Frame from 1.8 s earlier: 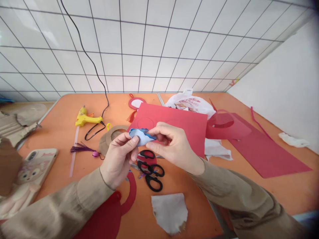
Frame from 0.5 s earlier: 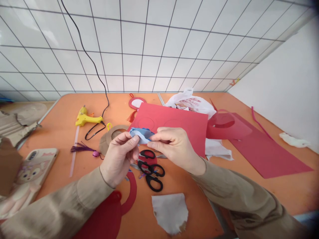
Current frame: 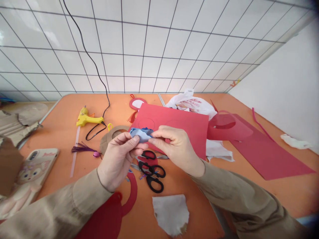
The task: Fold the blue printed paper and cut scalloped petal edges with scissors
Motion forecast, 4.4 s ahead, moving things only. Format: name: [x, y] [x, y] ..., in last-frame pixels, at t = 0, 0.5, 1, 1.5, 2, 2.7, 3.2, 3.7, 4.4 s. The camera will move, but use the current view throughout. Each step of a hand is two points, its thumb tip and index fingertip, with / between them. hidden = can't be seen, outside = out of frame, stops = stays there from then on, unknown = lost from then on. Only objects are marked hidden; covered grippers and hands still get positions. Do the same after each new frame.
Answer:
blue printed scalloped paper: [142, 134] [141, 139] [145, 142] [145, 143] [148, 148] [147, 146] [146, 144] [139, 138] [134, 134]
left hand: [144, 137]/[136, 140] [152, 146]/[148, 134] [152, 141]/[145, 142] [152, 142]/[144, 141] [152, 141]/[151, 143] [149, 141]/[149, 142] [152, 144]/[149, 143] [143, 132]/[140, 133] [136, 125]/[133, 129]
right hand: [149, 137]/[151, 145] [150, 139]/[150, 144] [148, 140]/[150, 146] [148, 140]/[151, 147] [148, 140]/[152, 147] [148, 140]/[151, 146] [148, 142]/[152, 147] [147, 147]/[146, 149] [147, 156]/[143, 154]

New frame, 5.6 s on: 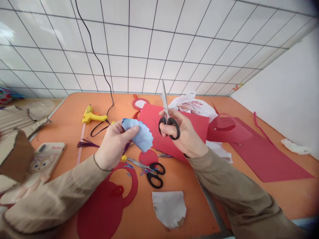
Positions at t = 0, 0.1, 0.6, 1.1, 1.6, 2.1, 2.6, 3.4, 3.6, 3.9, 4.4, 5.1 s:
blue printed scalloped paper: [141, 133] [142, 136] [148, 146] [150, 145] [149, 142] [148, 140] [145, 136] [146, 137] [148, 141] [150, 142] [148, 141] [147, 140]
large black-handled scissors: [166, 114] [169, 113] [162, 122] [162, 123] [162, 123] [166, 121] [163, 136] [164, 138] [172, 126] [168, 125] [168, 132] [161, 140]
left hand: [145, 125]/[143, 130] [148, 128]/[146, 133] [157, 140]/[152, 142] [155, 142]/[154, 141] [154, 140]/[154, 142] [154, 136]/[151, 137] [151, 135]/[150, 135] [152, 137]/[149, 138] [153, 138]/[150, 144] [156, 139]/[151, 145] [154, 137]/[151, 143] [152, 139]/[153, 139]
right hand: [160, 127]/[161, 116] [161, 125]/[164, 115] [150, 144]/[157, 128] [154, 141]/[159, 128] [154, 140]/[158, 129] [163, 143]/[156, 126] [168, 158]/[158, 139] [171, 155]/[160, 140] [165, 147]/[162, 133] [154, 146]/[158, 131] [164, 152]/[164, 142] [164, 157]/[156, 137]

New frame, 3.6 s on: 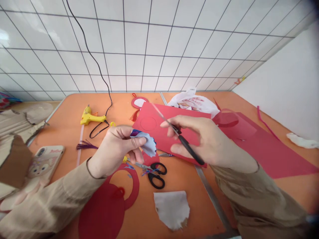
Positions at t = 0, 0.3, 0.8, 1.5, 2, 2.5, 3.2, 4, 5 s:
large black-handled scissors: [171, 126] [166, 125] [167, 133] [161, 141] [160, 140] [160, 140] [160, 141] [161, 140] [163, 131]
left hand: [152, 139]/[149, 146] [155, 140]/[150, 147] [152, 139]/[149, 144] [151, 140]/[152, 140] [150, 142]/[152, 140] [150, 140]/[152, 140] [151, 140]/[152, 141] [149, 137]/[150, 140] [150, 137]/[152, 142]
right hand: [165, 148]/[162, 133] [153, 148]/[157, 131] [164, 153]/[163, 143] [164, 158]/[156, 137] [165, 156]/[158, 139] [164, 155]/[160, 142] [166, 154]/[165, 148] [166, 151]/[167, 149] unknown

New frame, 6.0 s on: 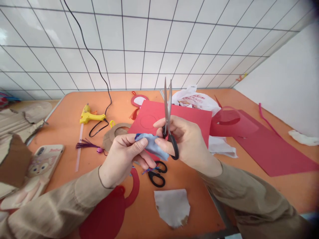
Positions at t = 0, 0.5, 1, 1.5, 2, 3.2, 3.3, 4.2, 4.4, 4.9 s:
blue printed scalloped paper: [151, 144] [153, 144] [149, 140] [147, 137] [148, 140] [145, 136] [142, 135] stops
large black-handled scissors: [167, 120] [169, 119] [165, 120] [167, 115] [164, 123] [163, 128] [161, 131] [154, 133] stops
left hand: [155, 139]/[152, 150] [155, 139]/[155, 148] [148, 135]/[154, 142] [150, 136]/[148, 137] [153, 141]/[150, 141] [147, 133]/[145, 136] [144, 132]/[142, 135] stops
right hand: [155, 140]/[155, 129] [155, 139]/[157, 127] [155, 142]/[155, 129] [153, 141]/[157, 124] [153, 142]/[154, 131] [155, 149]/[154, 134] [156, 153]/[159, 139] [158, 150]/[153, 139] [159, 149]/[153, 137] [159, 148]/[152, 137]

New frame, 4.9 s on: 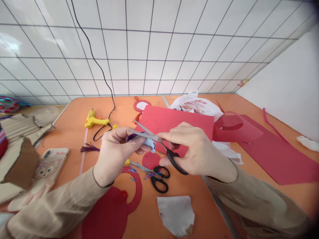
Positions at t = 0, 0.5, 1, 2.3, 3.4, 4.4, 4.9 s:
blue printed scalloped paper: [146, 141] [145, 141] [146, 141] [149, 143] [151, 145] [146, 137] [143, 137]
large black-handled scissors: [158, 138] [157, 139] [158, 140] [168, 121] [166, 126] [170, 126] [163, 139]
left hand: [147, 137]/[145, 141] [148, 138]/[144, 140] [148, 137]/[145, 140] [153, 141]/[151, 143] [156, 143]/[154, 146] [149, 136]/[147, 138] [149, 135]/[145, 136]
right hand: [162, 152]/[155, 142] [161, 153]/[156, 144] [162, 152]/[157, 144] [156, 143]/[157, 130] [155, 146]/[156, 134] [164, 150]/[161, 134] [165, 158]/[158, 136]

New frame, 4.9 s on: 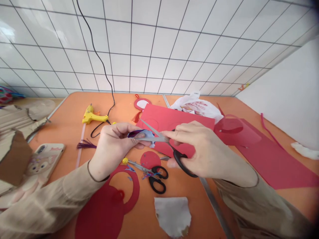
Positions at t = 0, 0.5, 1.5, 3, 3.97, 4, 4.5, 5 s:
blue printed scalloped paper: [145, 136] [146, 137] [146, 136] [148, 140] [154, 149] [153, 149] [151, 145] [151, 149]
large black-handled scissors: [164, 139] [163, 140] [163, 140] [165, 134] [167, 127] [166, 127] [166, 141] [163, 144]
left hand: [151, 134]/[147, 135] [149, 136]/[149, 137] [149, 136]/[150, 136] [152, 137]/[150, 141] [158, 146]/[154, 149] [158, 145]/[154, 149] [155, 141]/[154, 144] [157, 145]/[156, 147]
right hand: [165, 158]/[158, 136] [168, 154]/[159, 138] [172, 151]/[161, 139] [161, 155]/[162, 148] [155, 148]/[155, 136] [155, 149]/[155, 137] [169, 161]/[159, 138] [172, 159]/[161, 142]

